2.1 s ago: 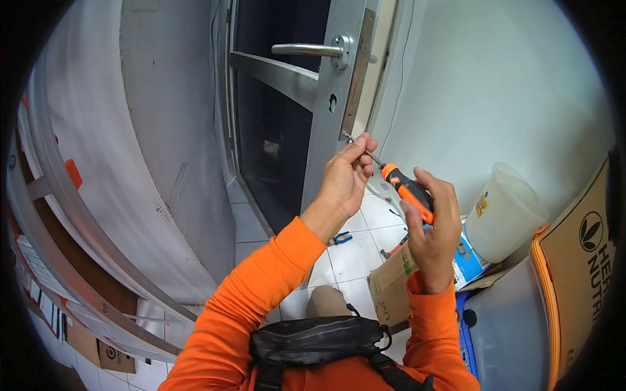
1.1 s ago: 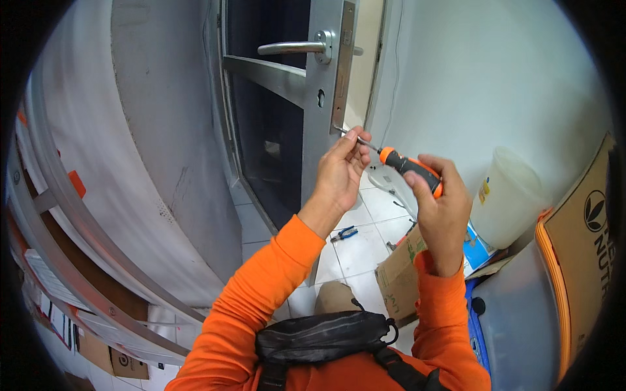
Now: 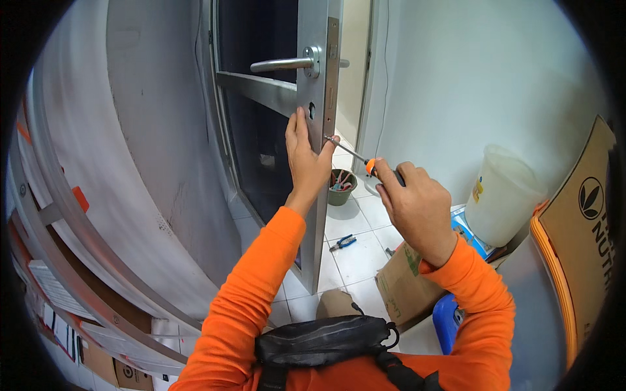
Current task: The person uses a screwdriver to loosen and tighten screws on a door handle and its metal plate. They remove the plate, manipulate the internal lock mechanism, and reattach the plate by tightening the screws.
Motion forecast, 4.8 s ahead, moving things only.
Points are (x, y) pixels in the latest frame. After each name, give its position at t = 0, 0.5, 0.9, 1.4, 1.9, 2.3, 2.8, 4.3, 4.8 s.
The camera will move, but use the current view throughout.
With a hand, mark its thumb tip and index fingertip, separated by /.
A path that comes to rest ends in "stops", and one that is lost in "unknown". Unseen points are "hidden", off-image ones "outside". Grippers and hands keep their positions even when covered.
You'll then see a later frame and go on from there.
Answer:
orange and black screwdriver: (373, 166) (376, 170) (377, 164) (397, 163) (389, 104) (381, 44) (380, 41) (377, 172) (361, 178)
aluminium door with dark glass: (271, 132) (272, 131) (272, 133) (269, 135) (259, 125) (254, 115) (263, 120) (256, 131) (259, 135)
left hand: (332, 139)/(299, 110) (330, 142)/(300, 110) (333, 144)/(296, 120) (321, 150)/(286, 125) (298, 153)/(265, 132) (297, 134)/(256, 118) (258, 52)/(258, 59) (315, 151)/(272, 110) (312, 153)/(280, 120)
right hand: (384, 188)/(386, 162) (382, 184)/(381, 164) (384, 173)/(385, 157) (405, 181)/(408, 161) (405, 130)/(411, 109) (402, 71)/(406, 52) (404, 62)/(399, 45) (390, 194)/(394, 168) (374, 197)/(371, 179)

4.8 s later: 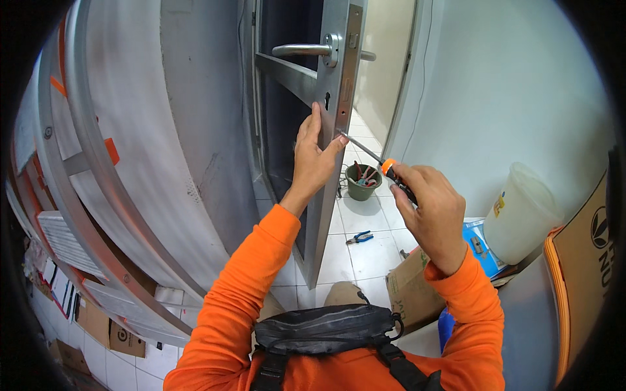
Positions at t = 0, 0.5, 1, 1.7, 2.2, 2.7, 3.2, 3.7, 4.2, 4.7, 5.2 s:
orange and black screwdriver: (388, 167) (391, 163) (380, 161) (408, 260) (326, 217) (364, 221) (352, 247) (344, 249) (340, 253) (338, 254) (340, 258)
aluminium door with dark glass: (293, 115) (292, 114) (292, 117) (289, 111) (333, 154) stops
round metal cover plate: hidden hidden hidden hidden hidden (467, 321) (467, 321) (467, 321) (467, 321) (466, 323) (471, 334)
round metal cover plate: hidden hidden hidden hidden hidden (460, 330) (460, 330) (460, 330) (460, 330) (460, 331) (465, 355)
left hand: (343, 139)/(315, 104) (344, 139)/(316, 106) (353, 140)/(323, 105) (351, 143)/(322, 106) (336, 196)/(341, 192) (369, 229)/(375, 221) (358, 255)/(362, 250) (350, 256)/(354, 250) (347, 260)/(351, 255) (344, 261)/(348, 256) (345, 265)/(350, 259)
right hand: (399, 188)/(398, 169) (409, 184)/(401, 167) (395, 183)/(387, 165) (396, 262)/(399, 260) (322, 229)/(330, 209) (480, 345)/(481, 341) (474, 357)/(477, 357) (482, 359)/(483, 358) (460, 348)/(464, 347) (465, 333)/(470, 330) (478, 352)/(480, 350)

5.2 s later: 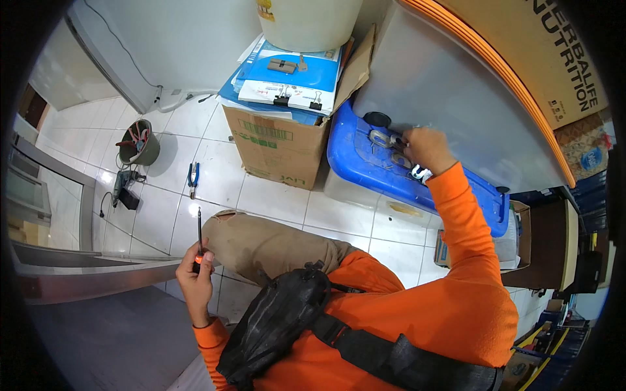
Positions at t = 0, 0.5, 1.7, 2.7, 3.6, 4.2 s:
right hand: (408, 145)/(407, 141) (390, 138)/(385, 137) unknown

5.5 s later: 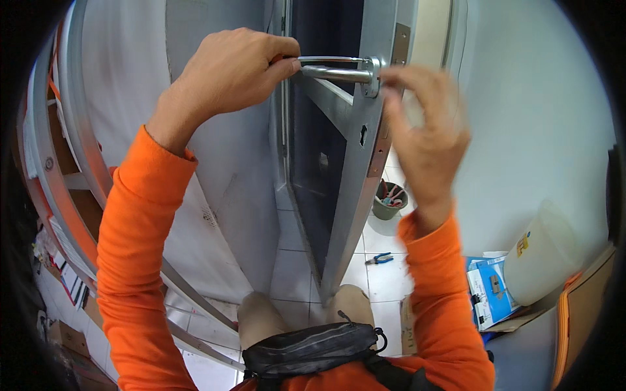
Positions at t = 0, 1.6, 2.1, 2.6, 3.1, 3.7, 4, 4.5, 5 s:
orange and black screwdriver: (296, 60) (333, 72) (368, 76) (383, 80) (382, 79) (377, 76) (377, 79) (377, 78) (373, 84)
aluminium door with dark glass: (333, 132) (310, 120) (334, 116) (339, 108) (340, 110) (338, 111) (338, 107) (339, 111) (356, 124)
left hand: (288, 62)/(280, 60) (354, 54)/(359, 69) (389, 63)/(384, 76) (403, 69)/(396, 81) (403, 70)/(397, 81) (401, 68)/(400, 79) (403, 71)/(400, 81) (402, 72)/(400, 81) (395, 68)/(393, 80)
right hand: (373, 87)/(373, 80) (406, 30)/(406, 25) (434, 56)/(437, 55) (439, 66)/(443, 68) (436, 67)/(439, 65) (440, 61)/(443, 61) (440, 65)/(440, 66) (438, 49)/(461, 60) (465, 73)/(450, 75)

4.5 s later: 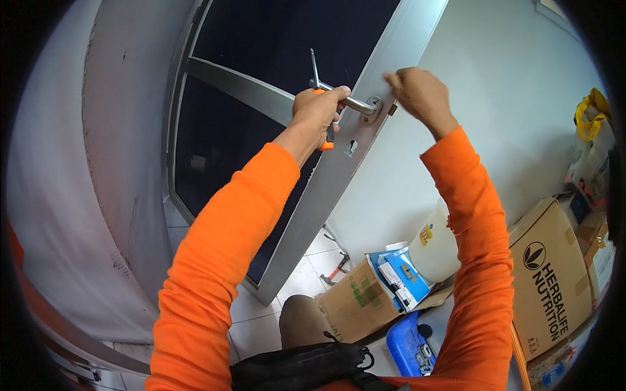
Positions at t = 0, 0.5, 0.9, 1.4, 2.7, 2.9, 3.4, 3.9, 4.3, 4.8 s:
orange and black screwdriver: (319, 94) (316, 100) (293, 91) (283, 92) (308, 57) (307, 59) (305, 54) (305, 52) (307, 54) (304, 50)
aluminium door with dark glass: (269, 122) (287, 139) (299, 149) stops
left hand: (349, 93)/(342, 100) (345, 89)/(336, 98) (326, 75)/(311, 88) (304, 76)/(290, 95) (319, 86)/(303, 57) (317, 89)/(300, 59) (315, 84)/(298, 52) (317, 84)/(296, 56) (320, 84)/(297, 57) (317, 78)/(293, 53)
right hand: (387, 78)/(401, 90) (405, 104)/(383, 99) (342, 125)/(385, 99) (341, 117)/(386, 102) (340, 118)/(383, 104) stops

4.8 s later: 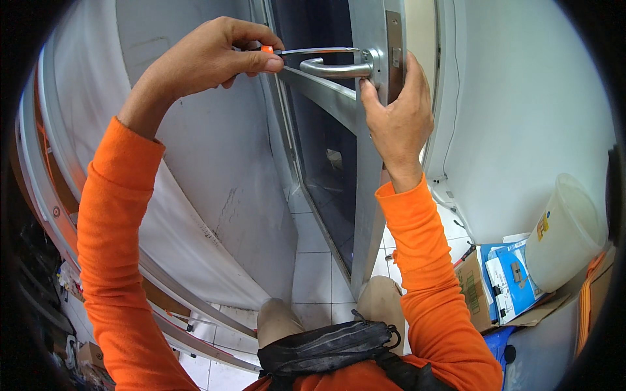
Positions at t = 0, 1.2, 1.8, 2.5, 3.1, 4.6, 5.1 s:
orange and black screwdriver: (268, 51) (278, 75) (270, 46) (271, 40) (270, 57) (230, 63) (231, 60)
aluminium door with dark glass: (335, 126) (343, 124) (345, 125) (345, 126) (342, 127) (371, 100) (371, 100)
left hand: (283, 68)/(273, 54) (286, 58)/(284, 82) (282, 68)/(254, 56) (266, 55)/(263, 30) (250, 74)/(245, 62) (222, 53)/(224, 49) (221, 49)/(219, 45)
right hand: (367, 85)/(407, 55) (367, 87)/(407, 54) (367, 86)/(407, 53) (365, 86)/(406, 54) (368, 106)/(407, 57) (246, 83)/(241, 55) (250, 66)/(243, 41)

